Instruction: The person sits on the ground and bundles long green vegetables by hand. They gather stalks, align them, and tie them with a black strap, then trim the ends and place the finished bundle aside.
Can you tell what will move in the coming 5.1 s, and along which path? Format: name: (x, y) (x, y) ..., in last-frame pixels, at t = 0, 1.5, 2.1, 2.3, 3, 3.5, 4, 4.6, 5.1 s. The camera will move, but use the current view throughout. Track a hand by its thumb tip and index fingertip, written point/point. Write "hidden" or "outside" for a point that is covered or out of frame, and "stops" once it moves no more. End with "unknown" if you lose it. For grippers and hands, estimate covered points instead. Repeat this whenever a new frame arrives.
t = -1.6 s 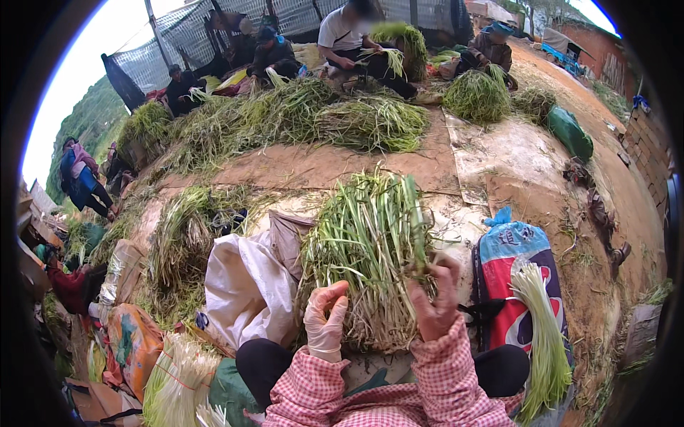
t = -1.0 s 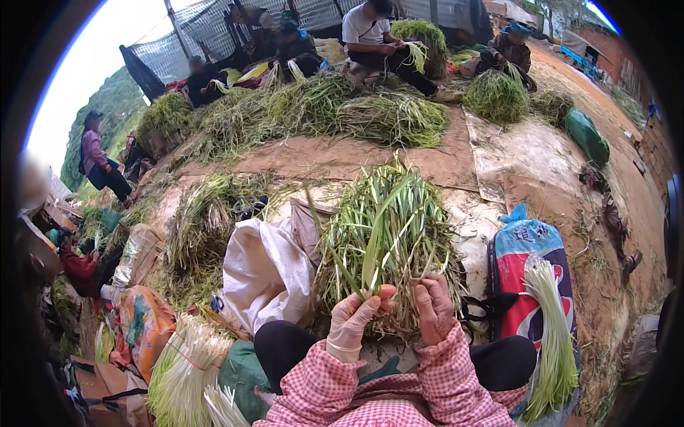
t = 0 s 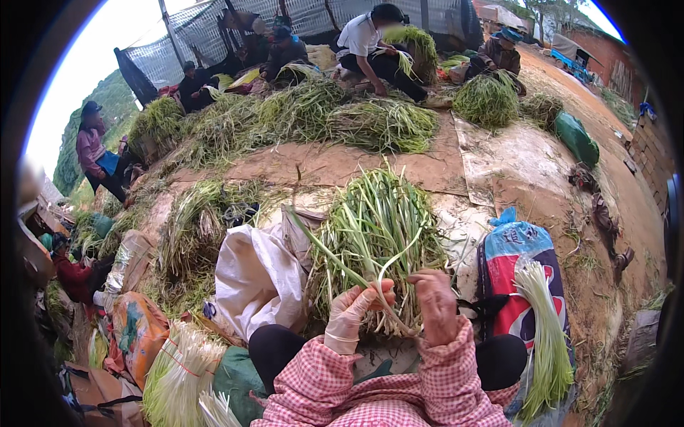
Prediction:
bunch of pale green stalks: (372, 284) (308, 275) (317, 276) (321, 274) (371, 269) (373, 274) (362, 267) (363, 270) (372, 271)
left hand: (374, 292)/(386, 285) (298, 262)/(311, 255) (323, 272)/(335, 269) (327, 271)/(339, 268) (374, 280)/(372, 272) (380, 288)/(375, 282) (365, 277)/(365, 273) (360, 275)/(363, 268) (384, 288)/(380, 286)
right hand: (419, 283)/(412, 280) (413, 271)/(431, 257) (446, 273)/(450, 266) (430, 263)/(431, 262) (385, 299)/(387, 291) (392, 279)/(391, 279) (401, 282)/(401, 283) (377, 294)/(381, 286) (384, 279)/(386, 277)

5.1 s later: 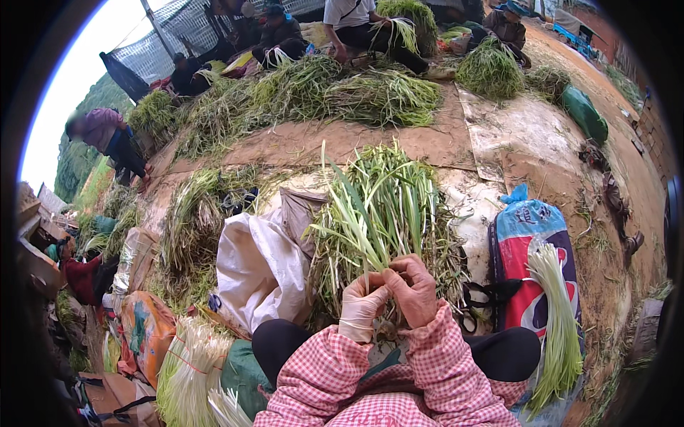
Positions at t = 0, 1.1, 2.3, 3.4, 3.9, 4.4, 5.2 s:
bunch of pale green stalks: (376, 263) (243, 226) (387, 254) (349, 246) (289, 233) (310, 254) (380, 259)
left hand: (390, 281)/(386, 278) (226, 214)/(240, 204) (404, 263)/(399, 254) (373, 261)/(375, 268) (284, 223)/(296, 218) (310, 248)/(322, 241) (394, 274)/(394, 263)
right hand: (390, 272)/(392, 269) (389, 324)/(391, 313) (420, 269)/(416, 268) (444, 243)/(441, 241) (428, 274)/(425, 273) (406, 276)/(413, 267) (397, 277)/(396, 265)

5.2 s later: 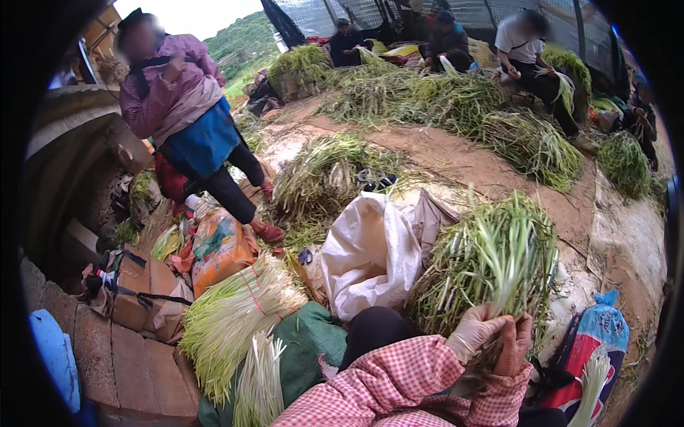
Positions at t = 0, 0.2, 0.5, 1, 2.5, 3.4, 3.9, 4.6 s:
bunch of pale green stalks: (502, 299) (515, 306) (493, 294) (506, 296) (427, 261) (477, 292) (497, 297) (412, 250)
left hand: (506, 317)/(508, 308) (513, 330)/(517, 315) (502, 309)/(503, 305) (505, 318)/(506, 298) (433, 254)/(450, 252) (489, 292)/(491, 292) (504, 312)/(506, 298) (421, 238)/(435, 229)
right hand: (510, 321)/(511, 311) (519, 318)/(517, 310) (536, 318)/(524, 316) (518, 316)/(512, 307) (510, 313)/(519, 313) (520, 317)/(514, 318) (514, 312)/(510, 308) (580, 326)/(580, 327)

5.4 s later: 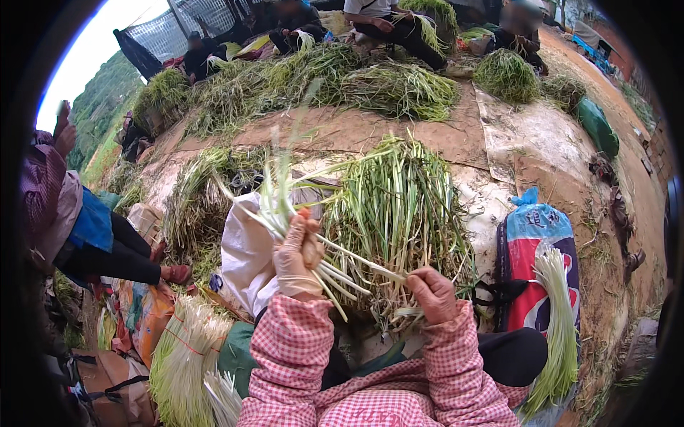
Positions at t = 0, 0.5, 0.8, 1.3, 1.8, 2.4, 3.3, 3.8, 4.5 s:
bunch of pale green stalks: (293, 237) (319, 248) (318, 248) (343, 247) (379, 264) (343, 257) (368, 265) (381, 271) (380, 276)
left hand: (298, 218)/(308, 214) (318, 231)/(328, 226) (321, 234)/(337, 227) (361, 246)/(366, 241) (394, 272)/(391, 269) (358, 248)/(368, 247) (385, 267)/(387, 260) (400, 276)/(398, 272) (401, 282)/(402, 278)
right hand: (414, 273)/(409, 275) (383, 279)/(387, 270) (404, 254)/(415, 256) (395, 297)/(401, 292) (403, 262)/(399, 263) (452, 258)/(447, 264) (428, 264)/(427, 256) (406, 260)/(405, 264) (411, 258)/(410, 249)

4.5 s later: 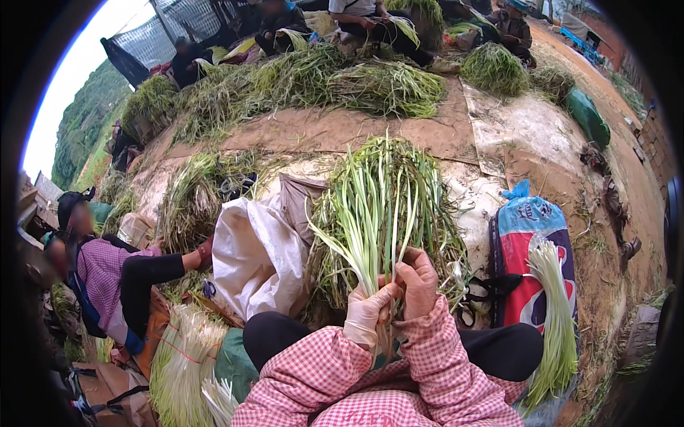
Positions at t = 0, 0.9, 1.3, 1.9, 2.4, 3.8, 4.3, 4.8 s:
bunch of pale green stalks: (371, 278) (316, 261) (376, 268) (275, 235) (262, 250) (352, 269) (357, 272) (294, 262)
left hand: (393, 283)/(394, 279) (335, 258)/(341, 255) (393, 275)/(394, 268) (267, 212)/(281, 214) (251, 231)/(265, 229) (372, 270)/(376, 268) (378, 275)/(374, 271) (315, 252)/(320, 249)
right hand: (402, 259)/(401, 249) (482, 244)/(479, 240) (393, 264)/(393, 253) (423, 285)/(419, 277) (405, 271)/(416, 242) (404, 276)/(404, 282) (422, 263)/(421, 271) (479, 247)/(477, 242)

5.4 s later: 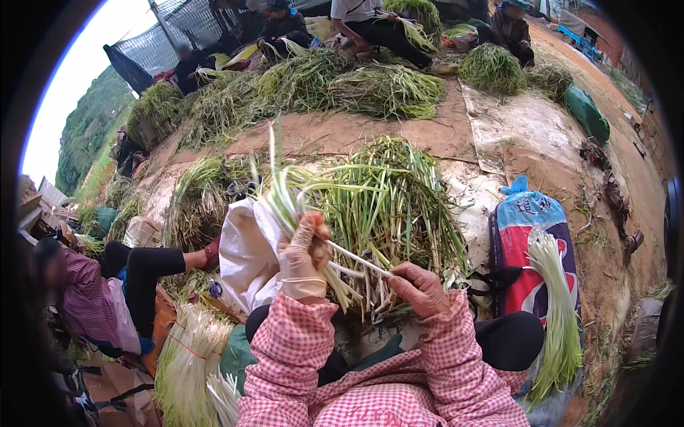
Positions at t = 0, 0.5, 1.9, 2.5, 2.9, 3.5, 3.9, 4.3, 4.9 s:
bunch of pale green stalks: (299, 230) (286, 249) (336, 273) (355, 279) (309, 275) (268, 233) (281, 249) (266, 248) (321, 261)
left hand: (305, 215)/(315, 217) (278, 232)/(292, 230) (357, 272)/(353, 269) (373, 283)/(369, 279) (336, 268)/(336, 267) (268, 210)/(275, 209) (279, 230)/(289, 229) (253, 235)/(261, 237) (327, 255)/(341, 251)
right hand: (393, 278)/(389, 275) (411, 261)/(413, 246) (394, 279)/(396, 281) (391, 259)/(390, 260) (423, 251)/(421, 252) (388, 287)/(389, 289) (396, 272)/(404, 244) (402, 303)/(392, 307) (373, 296)/(370, 287)

